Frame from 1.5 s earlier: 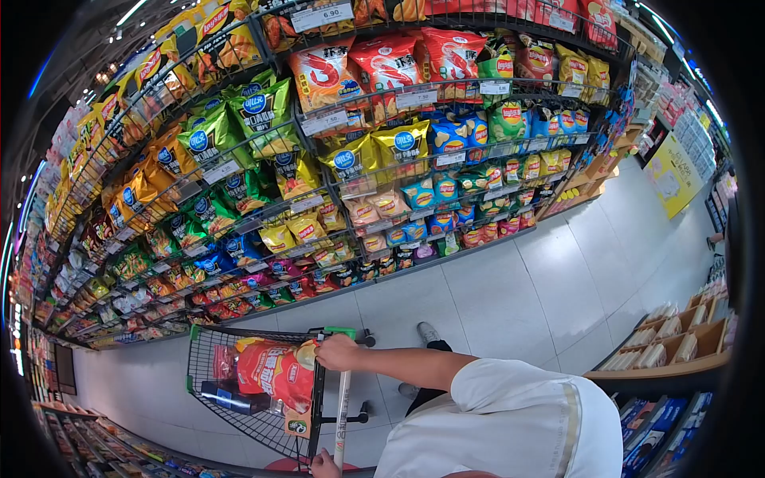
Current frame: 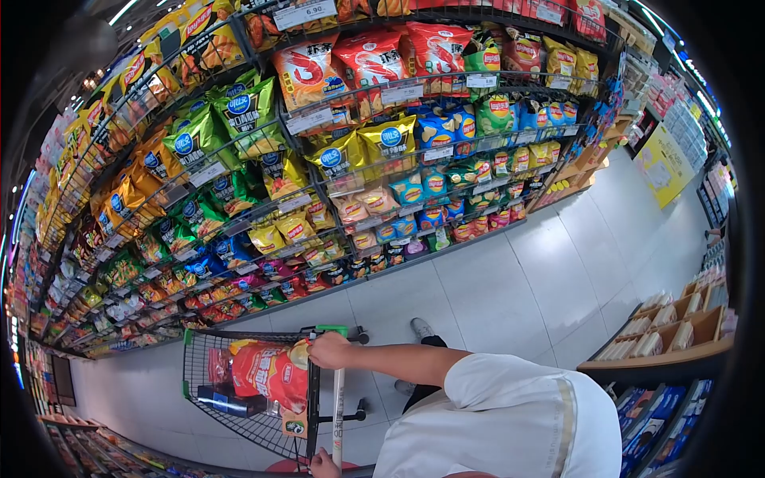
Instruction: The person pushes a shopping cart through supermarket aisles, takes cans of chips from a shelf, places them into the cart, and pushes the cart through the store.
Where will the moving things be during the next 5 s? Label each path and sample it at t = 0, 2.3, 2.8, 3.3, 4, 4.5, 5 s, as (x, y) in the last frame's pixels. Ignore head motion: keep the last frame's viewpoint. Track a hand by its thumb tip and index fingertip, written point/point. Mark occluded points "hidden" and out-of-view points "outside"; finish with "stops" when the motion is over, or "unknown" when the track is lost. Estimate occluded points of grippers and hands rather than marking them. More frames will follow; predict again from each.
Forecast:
wire shopping cart with green trim: (268, 392) (356, 382) (365, 381) (366, 378) (353, 378) (340, 384) (342, 383)
left hand: (318, 449)/(326, 457) (414, 455)/(406, 460) (422, 451)/(417, 458) (425, 452)/(422, 460) (426, 454)/(426, 461) (420, 455)/(430, 459) (419, 451)/(425, 457)
right hand: (313, 358)/(320, 355) (422, 361)/(424, 360) (430, 362)/(432, 359) (431, 361)/(432, 357) (430, 356)/(431, 354) (436, 337)/(427, 336) (476, 105)/(476, 86)

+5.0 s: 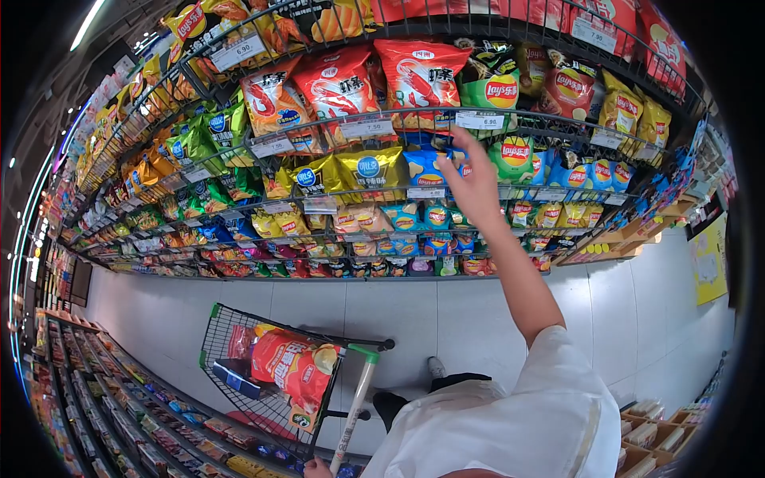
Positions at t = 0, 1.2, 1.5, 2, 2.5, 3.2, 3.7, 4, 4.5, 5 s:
wire shopping cart with green trim: (280, 373) (278, 368) (278, 367) (277, 368) (277, 368) (278, 368) (279, 368) (277, 367) (276, 364) (264, 367)
left hand: (315, 456)/(319, 463) (312, 446)/(308, 453) (312, 444)/(309, 450) (311, 445)/(308, 452) (312, 444)/(310, 450) (311, 444)/(313, 449) stops
right hand: (439, 160)/(451, 132) (480, 107)/(487, 92) (516, 108)/(521, 94) (516, 88)/(526, 82) (508, 88)/(521, 79) (506, 89)/(520, 78) (512, 85)/(519, 77) (525, 96)/(529, 85) (344, 347)/(339, 336) (327, 364)/(336, 359)

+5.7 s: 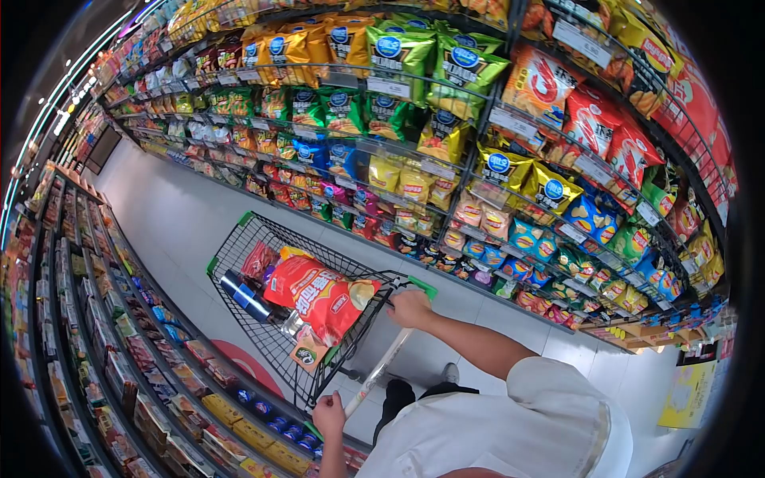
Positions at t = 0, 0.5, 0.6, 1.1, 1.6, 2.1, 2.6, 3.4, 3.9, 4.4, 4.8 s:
wire shopping cart with green trim: (306, 307) (281, 288) (277, 288) (258, 291) (249, 287) (246, 273) (249, 253) (223, 255) (200, 276) (194, 263) (194, 255)
left hand: (335, 392)/(335, 402) (306, 371)/(305, 383) (300, 370)/(300, 381) (283, 363)/(282, 369) (282, 354)/(282, 361) (283, 345)/(283, 354) (276, 336)/(281, 348) (254, 329)/(258, 340) (222, 333)/(226, 342) (207, 324)/(209, 331) (211, 312)/(214, 321)
right hand: (389, 312)/(397, 307) (358, 296)/(367, 294) (353, 297)/(363, 295) (335, 287)/(348, 285) (327, 273)/(338, 270) (322, 260)/(332, 259) (305, 245)/(314, 243) (286, 247)/(296, 243) (261, 263)/(274, 258) (250, 258)/(261, 256) (251, 245)/(261, 243)

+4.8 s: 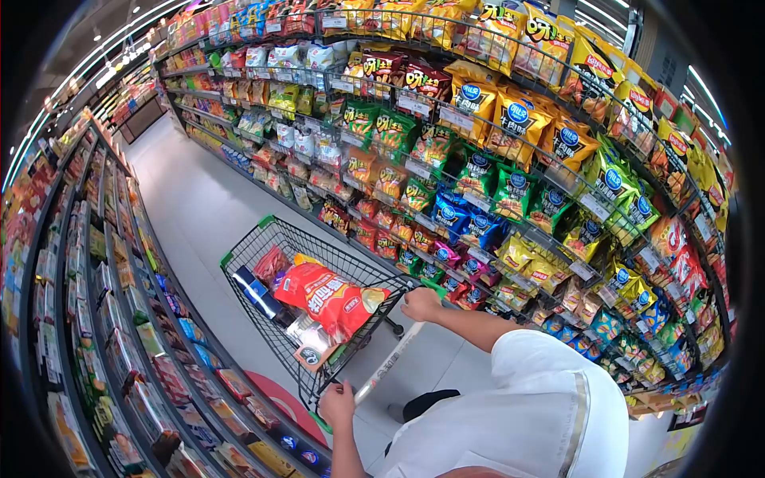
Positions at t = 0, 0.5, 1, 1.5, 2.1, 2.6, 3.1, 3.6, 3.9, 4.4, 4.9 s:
wire shopping cart with green trim: (318, 304) (313, 289) (309, 262) (291, 256) (286, 262) (296, 259) (288, 267) (281, 258) (275, 254) (275, 244) (280, 236)
left hand: (346, 382)/(342, 389) (351, 362)/(347, 371) (342, 341)/(338, 353) (325, 332)/(323, 346) (316, 336)/(315, 347) (317, 333)/(313, 341) (324, 370)/(320, 364) (316, 362)/(311, 363) (300, 358)/(294, 358) (298, 345)/(292, 345) (317, 329)/(303, 333)
right hand: (402, 308)/(411, 307) (399, 286)/(408, 286) (385, 265)/(392, 265) (371, 257)/(378, 256) (366, 263)/(374, 263) (368, 265)/(377, 265) (371, 276)/(380, 276) (364, 268)/(373, 269) (355, 265)/(364, 268) (353, 256)/(361, 259) (357, 242)/(363, 245)

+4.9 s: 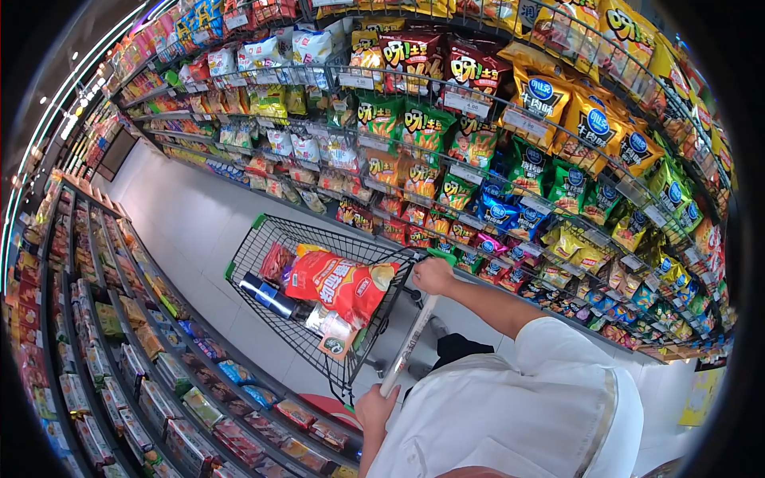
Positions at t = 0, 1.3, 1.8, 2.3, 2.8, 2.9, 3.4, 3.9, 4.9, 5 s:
wire shopping cart with green trim: (325, 292) (315, 269) (298, 268) (277, 274) (248, 277) (244, 271) (242, 241) (237, 219) (227, 204) (225, 206)
left hand: (399, 388)/(383, 391) (387, 358)/(376, 369) (369, 353)/(358, 365) (330, 352)/(321, 363) (286, 342)/(279, 350) (282, 341)/(276, 348) (271, 322)/(263, 326) (265, 296)/(258, 302) (250, 284)/(244, 290) (247, 287)/(241, 292)
right hand: (415, 277)/(421, 277) (395, 255)/(400, 252) (380, 253)/(387, 252) (353, 258)/(363, 255) (320, 255)/(330, 251) (317, 253)/(327, 249) (304, 235)/(313, 236) (288, 210)/(295, 211) (270, 201)/(278, 202) (268, 204)/(276, 205)

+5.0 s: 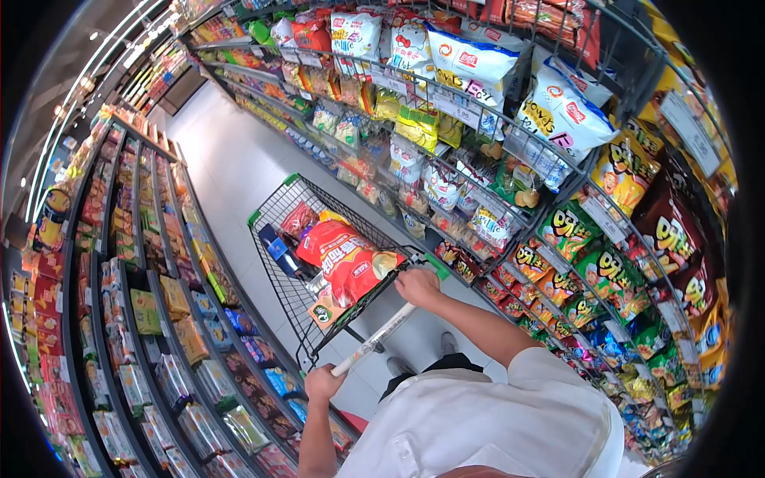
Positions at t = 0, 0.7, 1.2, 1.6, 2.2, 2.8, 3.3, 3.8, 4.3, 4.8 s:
wire shopping cart with green trim: (329, 259) (304, 272) (298, 266) (298, 264) (301, 263) (306, 266) (309, 264) (309, 265) (296, 270) (292, 277)
left hand: (345, 373)/(335, 371) (312, 366)/(302, 361) (316, 362)/(305, 357) (316, 359)/(306, 354) (317, 356)/(306, 351) (319, 356)/(309, 351) (322, 355)/(312, 350) (320, 357)/(311, 351) (308, 362)/(297, 356) (303, 372)/(294, 364)
right hand: (395, 283)/(404, 284) (372, 288)/(382, 291) (376, 283)/(387, 284) (377, 279)/(387, 280) (378, 276)/(389, 278) (381, 274)/(391, 275) (384, 271)/(394, 273) (383, 275)/(392, 275) (373, 290)/(384, 292) (370, 302)/(381, 302)

